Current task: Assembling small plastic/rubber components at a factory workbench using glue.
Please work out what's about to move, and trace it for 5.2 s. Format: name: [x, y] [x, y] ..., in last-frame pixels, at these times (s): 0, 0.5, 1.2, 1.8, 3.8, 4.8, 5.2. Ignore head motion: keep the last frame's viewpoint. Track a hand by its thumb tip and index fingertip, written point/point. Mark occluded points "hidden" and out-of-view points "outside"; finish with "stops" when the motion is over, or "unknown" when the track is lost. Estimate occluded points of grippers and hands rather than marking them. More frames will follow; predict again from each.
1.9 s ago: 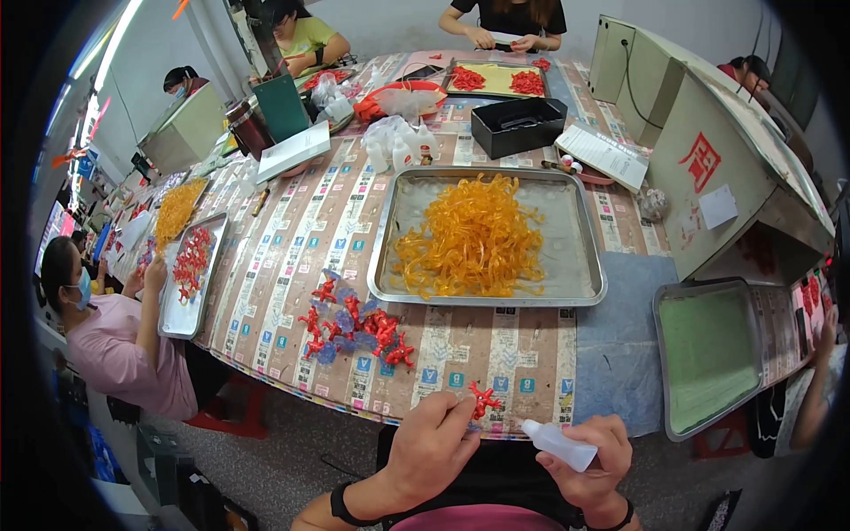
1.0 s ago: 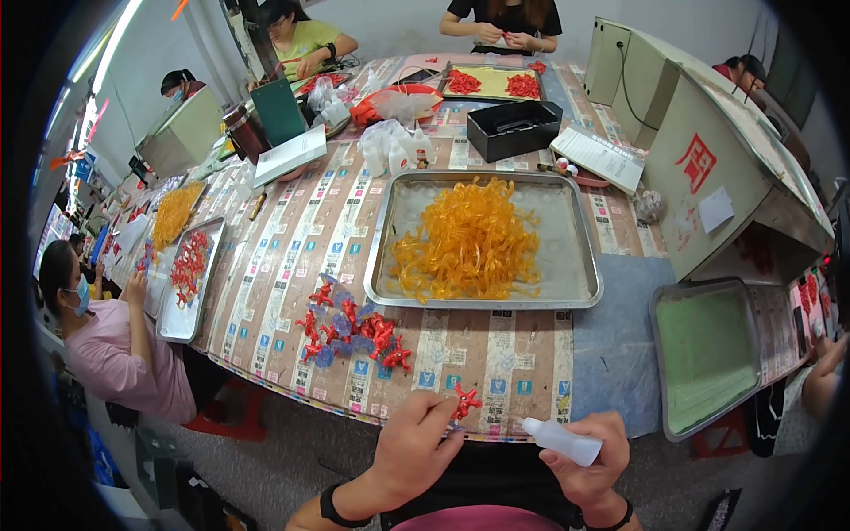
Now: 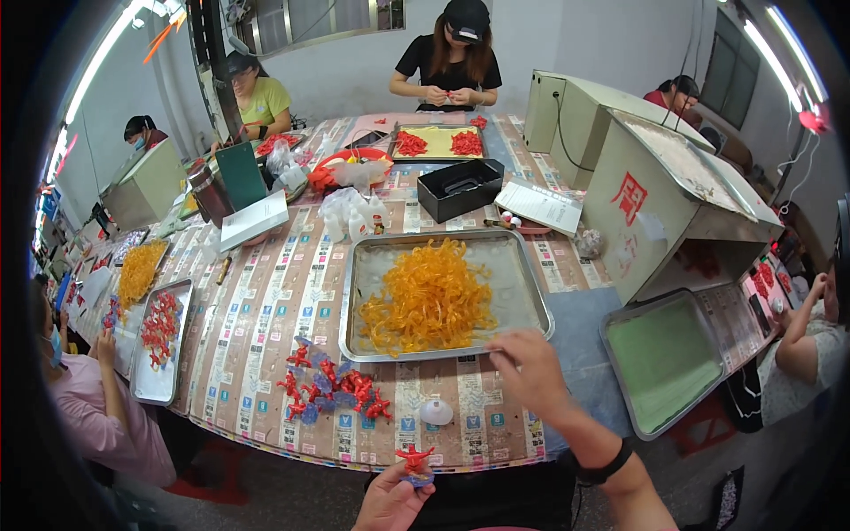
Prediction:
red figurine on blue base: [416, 463] [430, 470] [445, 458] [469, 454] [489, 466] stops
curved translucent yellow piece: hidden [479, 322] [506, 322] [496, 449] [479, 476] [472, 475] [468, 476]
left hand: [407, 486]/[415, 458] [422, 495]/[433, 465] [435, 481]/[443, 459] [468, 480]/[470, 453] [491, 494]/[488, 463] [484, 489]/[483, 465] [484, 485]/[478, 471]
right hand: [498, 358]/[494, 344] [485, 333]/[486, 327] [516, 343]/[508, 348] [506, 470]/[499, 451] [505, 482]/[503, 474] [497, 481]/[494, 471] [494, 483]/[491, 475]

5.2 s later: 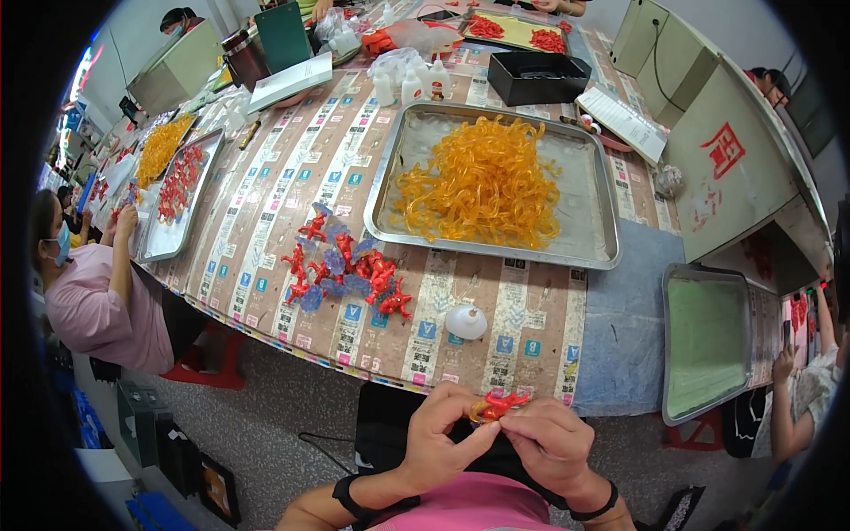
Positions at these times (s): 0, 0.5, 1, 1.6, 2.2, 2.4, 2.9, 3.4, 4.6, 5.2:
red figurine on blue base: [501, 405] [497, 396] [513, 389] [521, 389] [520, 400] [518, 404] stops
curved translucent yellow piece: [479, 413] [492, 418] [517, 410] [531, 405] [523, 421] [521, 427] stops
left hand: [494, 427]/[491, 409] [495, 417]/[486, 398] [503, 416]/[507, 395] [512, 418]/[512, 404] [508, 420]/[511, 405] [506, 426]/[510, 411] [503, 427]/[503, 406] stops
right hand: [507, 429]/[507, 420] [501, 431]/[514, 418] [508, 417]/[520, 420] [529, 406]/[539, 416] [516, 436]/[496, 383] [515, 446]/[491, 389] [510, 441]/[482, 393] [511, 441]/[486, 388] stops

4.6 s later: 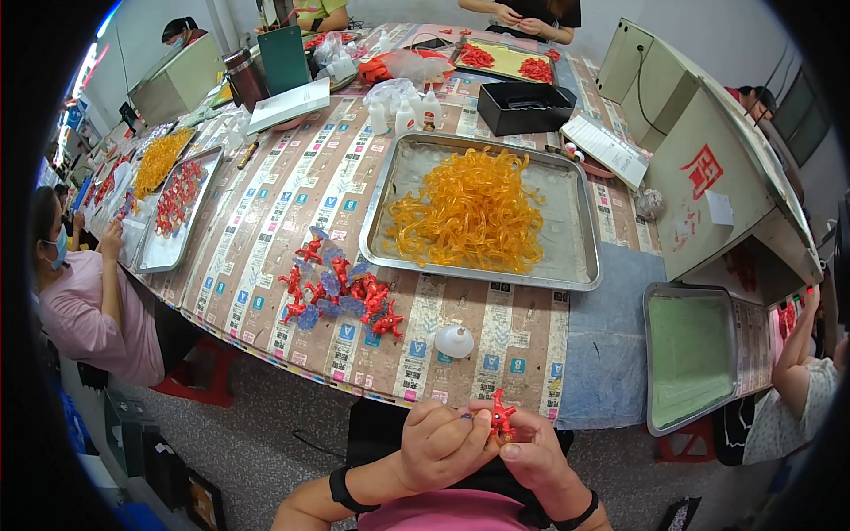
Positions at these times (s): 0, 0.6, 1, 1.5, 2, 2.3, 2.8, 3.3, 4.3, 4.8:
red figurine on blue base: [501, 417] [501, 417] [497, 414] [486, 404] [486, 409] [483, 409] [487, 406] [510, 405] [520, 413] [515, 422]
curved translucent yellow piece: [505, 437] [505, 437] [495, 432] [470, 413] [470, 417] [469, 418] [471, 413] [498, 414] [506, 422] [501, 429]
left hand: [493, 434]/[492, 418] [490, 433]/[496, 415] [490, 434]/[489, 413] [486, 428]/[488, 401] [487, 427]/[488, 410] [485, 429]/[488, 411] [491, 424]/[492, 402] [507, 422]/[518, 401] [518, 433]/[526, 412] [517, 441]/[525, 413]
right hand: [502, 451]/[475, 403] [504, 448]/[475, 403] [491, 445]/[477, 401] [510, 426]/[504, 406] [506, 430]/[505, 416] [557, 427]/[562, 412] [627, 425]/[643, 404] [593, 416]/[614, 392] [539, 435]/[541, 423] [529, 438]/[536, 422]

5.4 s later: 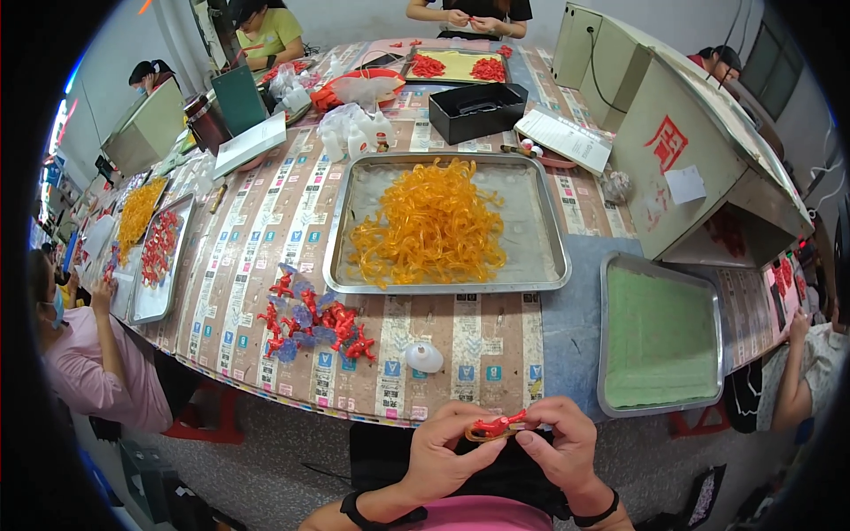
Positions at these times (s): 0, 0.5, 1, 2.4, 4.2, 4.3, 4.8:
white plastic glue bottle: [424, 357] [424, 357] [424, 357] [424, 357] [552, 430] [553, 431] [532, 443]
red figurine on blue base: [497, 426] [521, 428] [525, 430] [715, 296] stops
red figurine on blue base: [360, 346] [360, 346] [360, 346] [360, 346] [425, 398] [428, 400] [443, 409]
left hand: [500, 445]/[499, 418] [501, 440]/[514, 414] [507, 440]/[524, 414] [449, 445]/[449, 429] [437, 417]/[435, 382] [440, 420]/[436, 383] [453, 436]/[447, 397]
right hand: [515, 439]/[524, 418] [529, 434]/[531, 418] [531, 435]/[535, 420] [719, 305]/[724, 290] [521, 449]/[557, 408] [521, 449]/[558, 409] [506, 461]/[538, 427]

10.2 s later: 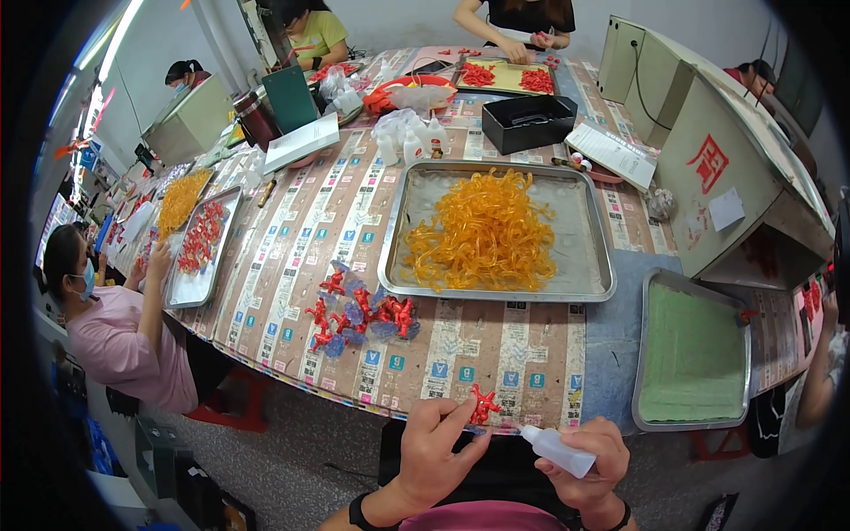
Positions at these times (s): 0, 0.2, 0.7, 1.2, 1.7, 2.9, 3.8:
white plastic glue bottle: [560, 451] [557, 450] [528, 390] [487, 360] stops
red figurine on blue base: [482, 406] [481, 406] [436, 399] [440, 406] [453, 418] [465, 426] [475, 426]
curved translucent yellow piece: hidden hidden hidden hidden [523, 269] [558, 265] [570, 278]
left hand: [484, 433]/[473, 401] [482, 434]/[472, 402] [445, 426]/[435, 395] [434, 426]/[441, 403] [445, 436]/[457, 416] [456, 443]/[466, 422] [464, 446]/[476, 422]
right hand: [530, 465]/[565, 439] [529, 464]/[562, 438] [513, 399]/[534, 375] [497, 373]/[495, 340] [533, 273]/[532, 259] [571, 260]/[570, 250] [585, 278]/[586, 256]

